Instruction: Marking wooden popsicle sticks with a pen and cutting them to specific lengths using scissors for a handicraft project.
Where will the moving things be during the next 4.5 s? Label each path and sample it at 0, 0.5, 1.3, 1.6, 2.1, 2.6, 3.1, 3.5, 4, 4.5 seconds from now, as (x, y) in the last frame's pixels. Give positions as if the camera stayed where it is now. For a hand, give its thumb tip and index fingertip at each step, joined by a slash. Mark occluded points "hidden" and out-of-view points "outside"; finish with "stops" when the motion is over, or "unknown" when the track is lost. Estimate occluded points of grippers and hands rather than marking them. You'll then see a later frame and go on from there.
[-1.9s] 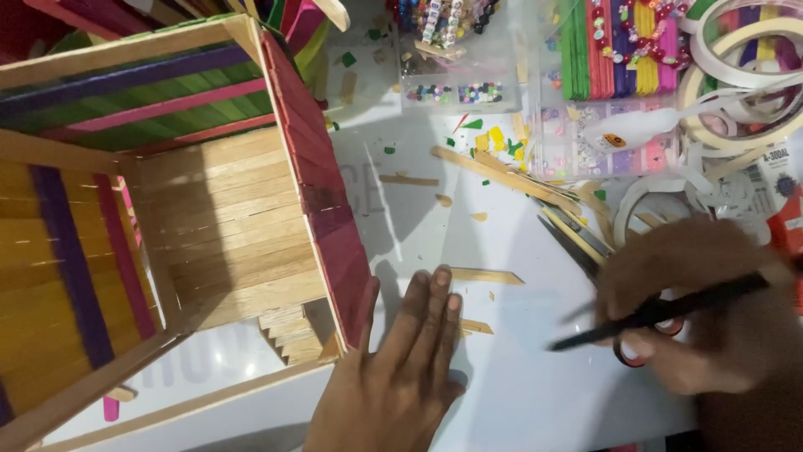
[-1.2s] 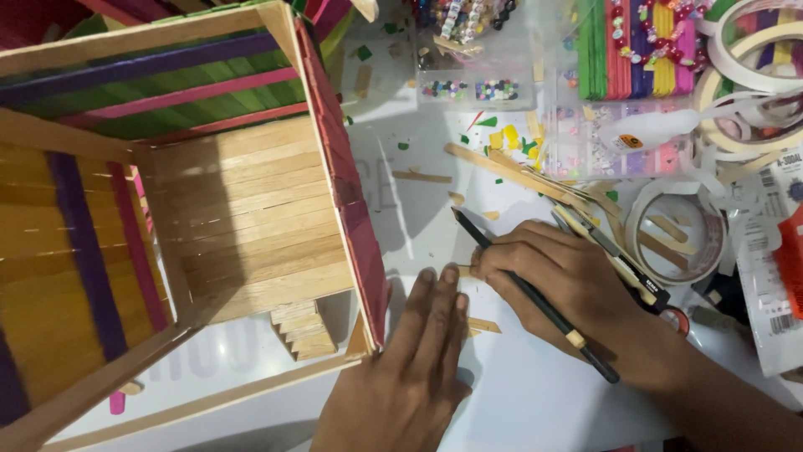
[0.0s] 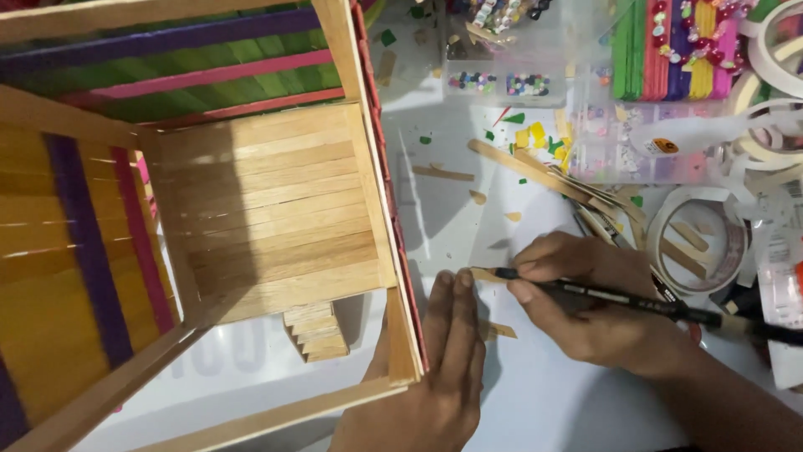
black pencil: (640, 304) (614, 310) (610, 324) (612, 332) (615, 329) (615, 332) (668, 266) (676, 295) (665, 291) (665, 297)
angle-cut wooden popsicle stick: (487, 275) (480, 273) (478, 274) (480, 274) (481, 274) (481, 274) (514, 279) (504, 279) stops
left hand: (472, 350)/(476, 301) (467, 345)/(475, 300) (462, 336)/(470, 299) (466, 340)/(473, 297) (467, 336)/(472, 298) (472, 342)/(477, 297) (502, 357)/(500, 283) (523, 373)/(514, 266) (521, 367)/(514, 267) (519, 366)/(513, 269)
right hand: (514, 283)/(525, 278) (506, 290)/(513, 281) (500, 289)/(513, 291) (497, 294)/(509, 296) (497, 291)/(508, 293) (495, 294)/(506, 297) (575, 270)/(584, 256) (571, 292)/(581, 287) (552, 284)/(564, 288) (551, 286)/(563, 295)

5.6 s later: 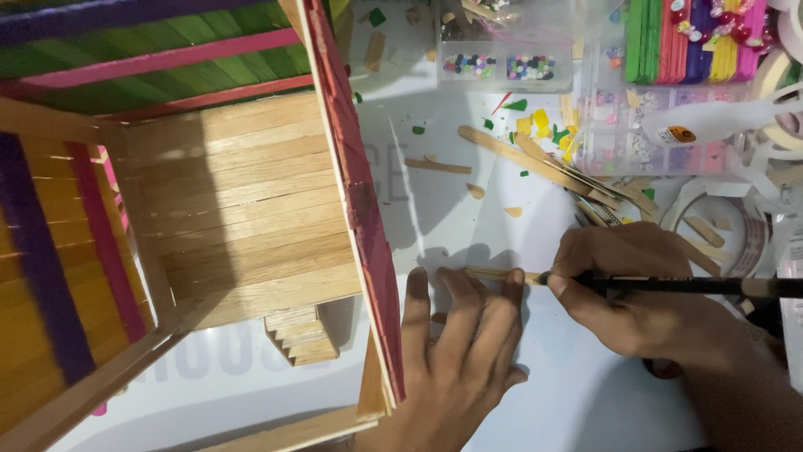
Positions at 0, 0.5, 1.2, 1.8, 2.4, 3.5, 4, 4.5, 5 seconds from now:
black pencil: (678, 285) (677, 282) (648, 293) (627, 326) (641, 309) (592, 310) (599, 324) (618, 331) (662, 328)
left hand: (526, 362)/(516, 264) (523, 361)/(515, 264) (524, 370)/(514, 262) (526, 389)/(537, 281) (545, 401)/(542, 279) (512, 288)/(507, 278) (532, 342)/(506, 284) (556, 366)/(512, 282) (571, 389)/(543, 278)
right hand: (551, 281)/(572, 291) (551, 277)/(566, 284) (585, 267)/(572, 259) (560, 285)/(557, 283) (568, 281)/(561, 261) (516, 289)/(520, 289) (515, 296)/(520, 289) (534, 297)/(536, 297) (549, 288)/(558, 294)

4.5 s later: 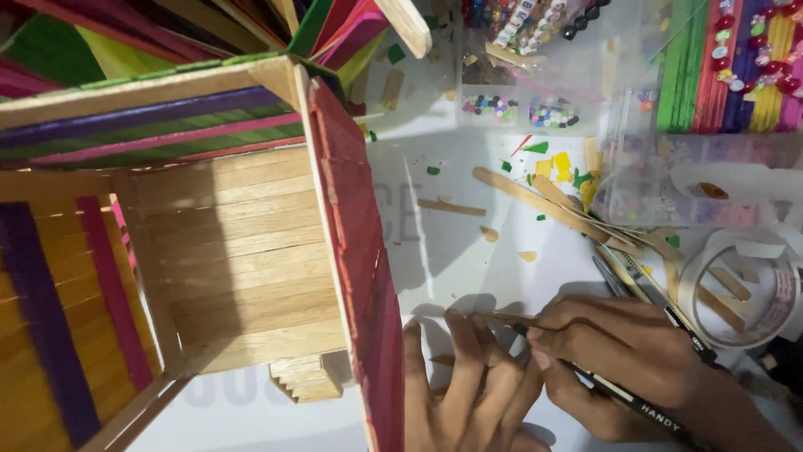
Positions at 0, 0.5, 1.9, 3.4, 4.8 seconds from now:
black pencil: (627, 398) (674, 399) outside outside (604, 395)
colorful popsicle stick house: (201, 261) (201, 261) (270, 265) outside outside
angle-cut wooden popsicle stick: (506, 318) (512, 316) hidden (525, 326) (567, 349)
left hand: (560, 432)/(519, 329) (574, 437)/(552, 326) (543, 433)/(505, 308) (469, 350)/(501, 312) (518, 341)/(545, 301)
right hand: (540, 350)/(543, 349) (557, 341)/(566, 348) outside outside (596, 367)/(607, 369)

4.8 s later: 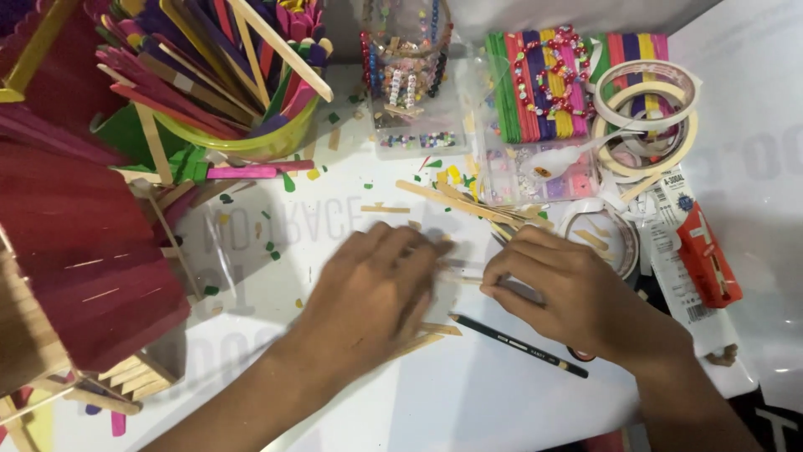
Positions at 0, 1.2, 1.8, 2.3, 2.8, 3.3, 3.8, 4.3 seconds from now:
black and red scissors: (578, 352) (642, 330) (520, 260) (490, 299) (484, 295) (488, 298) (480, 277) (467, 266)
yellow utility knife: (504, 232) (504, 232) (504, 232) (504, 232) (504, 232) (504, 232) (504, 232) (536, 256)
angle-cut wooden popsicle stick: (464, 279) (436, 248) (403, 215) (424, 241) (428, 249) (429, 248) (378, 229) (416, 239)
left hand: (431, 278)/(444, 249) (420, 264)/(435, 248) (392, 234)/(406, 235) (407, 253)/(421, 253) (415, 255)/(426, 259) (414, 252)/(425, 258) (360, 234)/(380, 243) (406, 244)/(411, 249)
right hand: (486, 288)/(493, 288) (686, 369)/(673, 337) (531, 328)/(516, 259) (502, 359)/(473, 297) (490, 332)/(468, 301) (498, 340)/(471, 302) (525, 308)/(506, 296) (555, 279)/(559, 242)

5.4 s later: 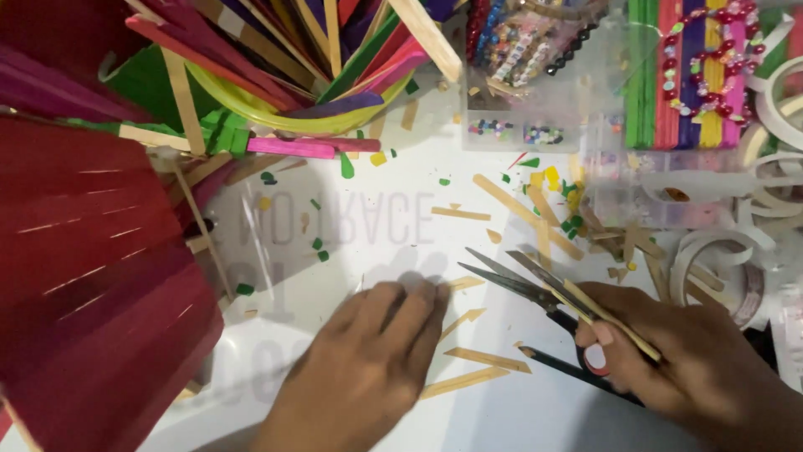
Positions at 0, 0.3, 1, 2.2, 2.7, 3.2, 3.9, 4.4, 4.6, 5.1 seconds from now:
yellow utility knife: (605, 316) (600, 321) (598, 311) (567, 320) (609, 345) (608, 342) (582, 323) (576, 320) (574, 323) (558, 341)
angle-cut wooden popsicle stick: (462, 284) (459, 279) (462, 276) (460, 267) (459, 243) (463, 245) (458, 245) stops
left hand: (426, 327)/(439, 282) (428, 318)/(440, 287) (437, 302)/(445, 289) (433, 311)/(450, 292) (427, 283)/(449, 274) (424, 293)/(447, 279) (429, 289)/(442, 286) (427, 288)/(445, 282) (431, 289)/(447, 274) (435, 271)/(446, 255)
right hand: (604, 332)/(576, 305) (602, 342)/(580, 291) (612, 340)/(583, 281) (539, 312)/(512, 296) (532, 312)/(529, 290) (518, 282)/(519, 265) (505, 277)/(507, 269) (501, 273)/(503, 273) (503, 279)/(502, 274) (505, 278)/(495, 281)

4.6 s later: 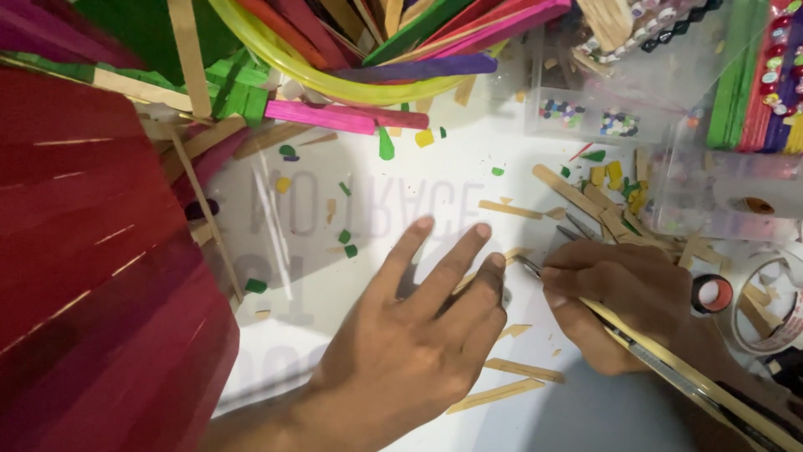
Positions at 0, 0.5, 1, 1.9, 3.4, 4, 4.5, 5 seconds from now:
yellow utility knife: (662, 363) (643, 382) (653, 372) (652, 381) (651, 383) (674, 338) (656, 385) (628, 410)
left hand: (481, 305)/(495, 285) (486, 284)/(498, 264) stops
right hand: (546, 287)/(548, 283) (549, 286)/(543, 292) (545, 277)/(555, 286) (547, 280)/(554, 288) (548, 286)/(555, 293) (562, 275)/(563, 274) (544, 278)/(549, 291) (540, 287)/(580, 333)

